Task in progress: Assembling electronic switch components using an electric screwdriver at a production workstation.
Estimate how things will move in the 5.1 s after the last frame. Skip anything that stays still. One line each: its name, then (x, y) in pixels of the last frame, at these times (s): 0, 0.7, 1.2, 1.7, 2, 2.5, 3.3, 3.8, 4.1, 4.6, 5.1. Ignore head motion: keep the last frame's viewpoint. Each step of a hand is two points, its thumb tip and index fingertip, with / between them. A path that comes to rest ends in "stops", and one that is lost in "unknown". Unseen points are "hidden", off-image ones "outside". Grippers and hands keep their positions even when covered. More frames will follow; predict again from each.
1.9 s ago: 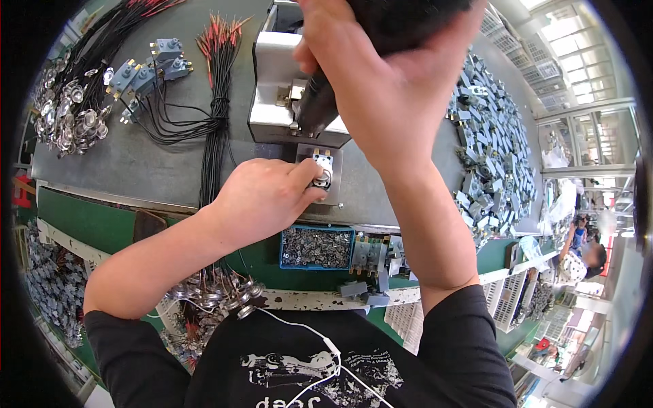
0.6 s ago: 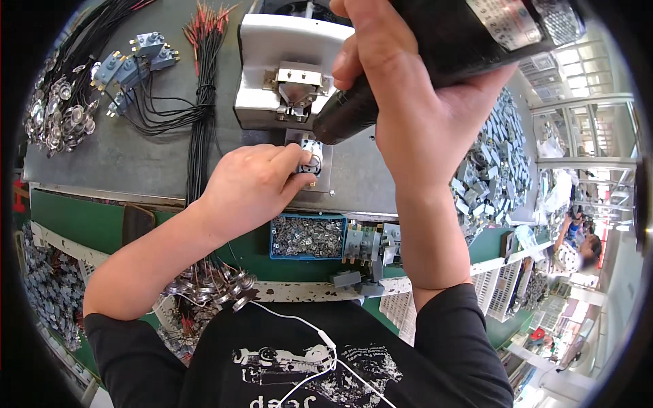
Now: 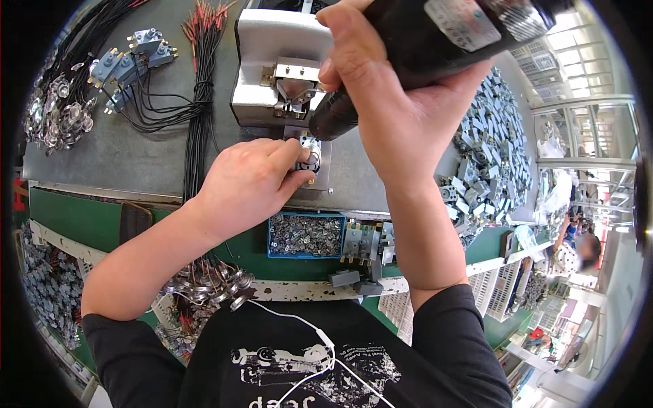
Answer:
black electric screwdriver: (423, 46) (390, 45) (395, 57) (425, 82) (417, 28) (359, 2) (485, 127) (448, 96) (444, 97) (465, 110) (441, 27)
blue-grey switch with metal cap: (309, 155) (309, 155) (309, 155) (309, 155) (309, 155) (309, 155) (309, 155) (309, 155) (309, 155) (300, 175) (159, 17)
left hand: (306, 177)/(293, 163) (300, 174)/(289, 161) (294, 177)/(292, 163) (296, 246)/(298, 241) (299, 247)/(303, 243) (305, 249)/(317, 243) (304, 173)/(300, 156) (302, 171)/(307, 143) (303, 175)/(307, 145) (286, 197)/(305, 166) (105, 21)/(98, 4)
right hand: (319, 41)/(353, 13) (277, 40)/(301, 16) (281, 64)/(297, 51) (396, 64)/(441, 26) outside outside (443, 95)/(428, 56) (366, 72)/(380, 45) (343, 88)/(347, 68) (444, 71)/(459, 20) (416, 201)/(421, 174)

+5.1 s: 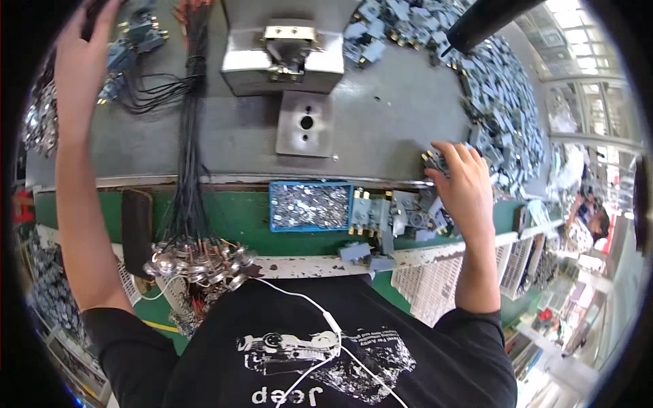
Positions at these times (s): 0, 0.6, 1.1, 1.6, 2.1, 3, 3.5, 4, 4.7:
blue-grey switch body: (439, 161) (317, 120) (320, 117) stops
metal capsule on black wire: hidden (247, 257) (333, 204) hidden hidden (324, 212) stops
metal capsule on black wire: hidden hidden hidden hidden (213, 305) (311, 191) (376, 123) (332, 162) (324, 180)
right hand: (434, 171)/(438, 143) (343, 142)/(308, 137) (339, 149)/(304, 126) (249, 203)/(224, 182) (199, 185)/(203, 173) (340, 159)/(323, 141) (356, 138)/(373, 97) (331, 162)/(317, 154) (325, 202)/(309, 184)

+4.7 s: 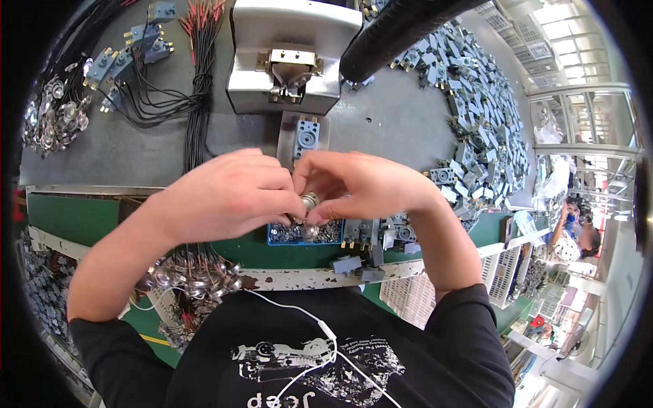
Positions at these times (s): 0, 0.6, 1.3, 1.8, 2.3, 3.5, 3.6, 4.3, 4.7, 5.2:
black electric screwdriver: (403, 26) (390, 37) (326, 1) (446, 39) (436, 44) (438, 40) (435, 40) (389, 33) (398, 32) (432, 48)
metal capsule on black wire: (309, 201) (314, 138) (309, 139) stops
left hand: (280, 226)/(292, 219) (292, 154)/(296, 141) (305, 160)/(295, 144) (302, 162)/(294, 144) (300, 160)/(294, 142) (298, 160)/(294, 142) (298, 159)/(294, 141) stops
right hand: (312, 222)/(295, 205) outside outside outside (342, 9)/outside outside outside (301, 23)/(311, 6) (380, 1)/(318, 1) (300, 53)/(353, 11)

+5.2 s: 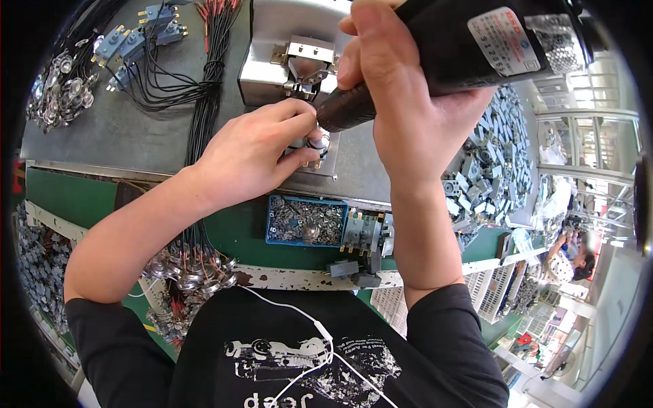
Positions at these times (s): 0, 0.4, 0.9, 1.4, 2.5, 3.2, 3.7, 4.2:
black electric screwdriver: (449, 56) (418, 58) (492, 88) outside outside (526, 132) (503, 113) (474, 96)
left hand: (304, 155)/(299, 135) (302, 154)/(300, 134) (276, 238)/(275, 232) (282, 238)/(286, 232) (272, 150)/(292, 142) (297, 160)/(298, 138) (304, 160)/(298, 141) (302, 159)/(306, 131)
right hand: (315, 49)/(376, 9) (334, 20)/outside (440, 24)/(495, 3) outside outside outside (351, 19)/outside (345, 29)/outside

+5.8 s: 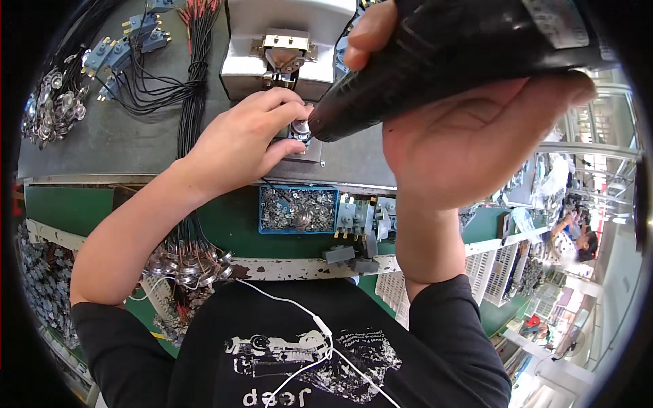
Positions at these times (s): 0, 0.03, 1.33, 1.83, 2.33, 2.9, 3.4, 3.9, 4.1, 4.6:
black electric screwdriver: (454, 51) (448, 50) (428, 48) (443, 70) (436, 56) (431, 84) (467, 98) (437, 56) (426, 42) (401, 16)
blue-grey switch body: (300, 131) (300, 131) (300, 131) (300, 131) (300, 131) (300, 131) (291, 145) hidden hidden hidden
blue-grey switch body: hidden hidden hidden hidden hidden hidden (434, 168) (434, 168) (428, 164) (322, 134)
metal capsule on black wire: (300, 128) (300, 128) (300, 128) (300, 128) (300, 128) (300, 128) (290, 146) hidden hidden hidden
left hand: (298, 146)/(303, 114) (297, 146)/(302, 114) (298, 145)/(302, 114) (299, 145)/(303, 114) (300, 145)/(307, 114) (302, 146)/(309, 117) (290, 167)/(305, 134) (100, 27)/(107, 18) (119, 21)/(125, 1) (242, 192)/(251, 179)
right hand: (360, 59)/outside (352, 61)/outside (310, 27)/outside (322, 50)/outside (514, 67)/outside (355, 39)/outside (544, 56)/outside (469, 164)/(468, 142) (448, 175)/(434, 149) (337, 149)/(323, 118)

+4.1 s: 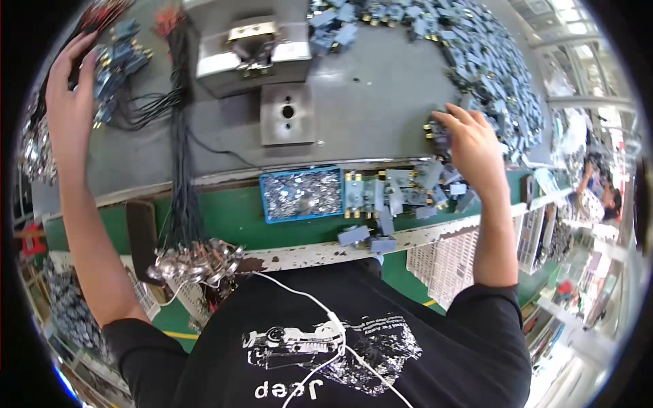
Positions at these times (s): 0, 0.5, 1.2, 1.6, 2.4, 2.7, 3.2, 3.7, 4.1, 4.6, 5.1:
blue-grey switch body: (440, 132) (316, 111) (300, 108) stops
metal capsule on black wire: hidden hidden hidden hidden (249, 240) (270, 233) (263, 233) stops
metal capsule on black wire: hidden hidden hidden hidden hidden hidden (303, 180) (344, 123) (312, 119) (330, 111) (318, 144)
left hand: (104, 47)/(106, 29) (248, 180)/(256, 166) (202, 200)/(207, 196) (201, 194)/(201, 191) (210, 196)/(205, 190) (204, 207)/(202, 199) (231, 142)/(232, 131) (262, 135)/(278, 117) (253, 133)/(261, 118) (278, 147)/(277, 137) (267, 148)/(278, 138)
right hand: (463, 142)/(444, 115) (336, 124)/(315, 95) (308, 133)/(295, 101) (281, 196)/(251, 176) (257, 255)/(251, 234) (276, 245)/(267, 226) (283, 193)/(255, 128) (331, 144)/(320, 100) (314, 118)/(289, 103) (335, 103)/(323, 82) (320, 159)/(303, 128)

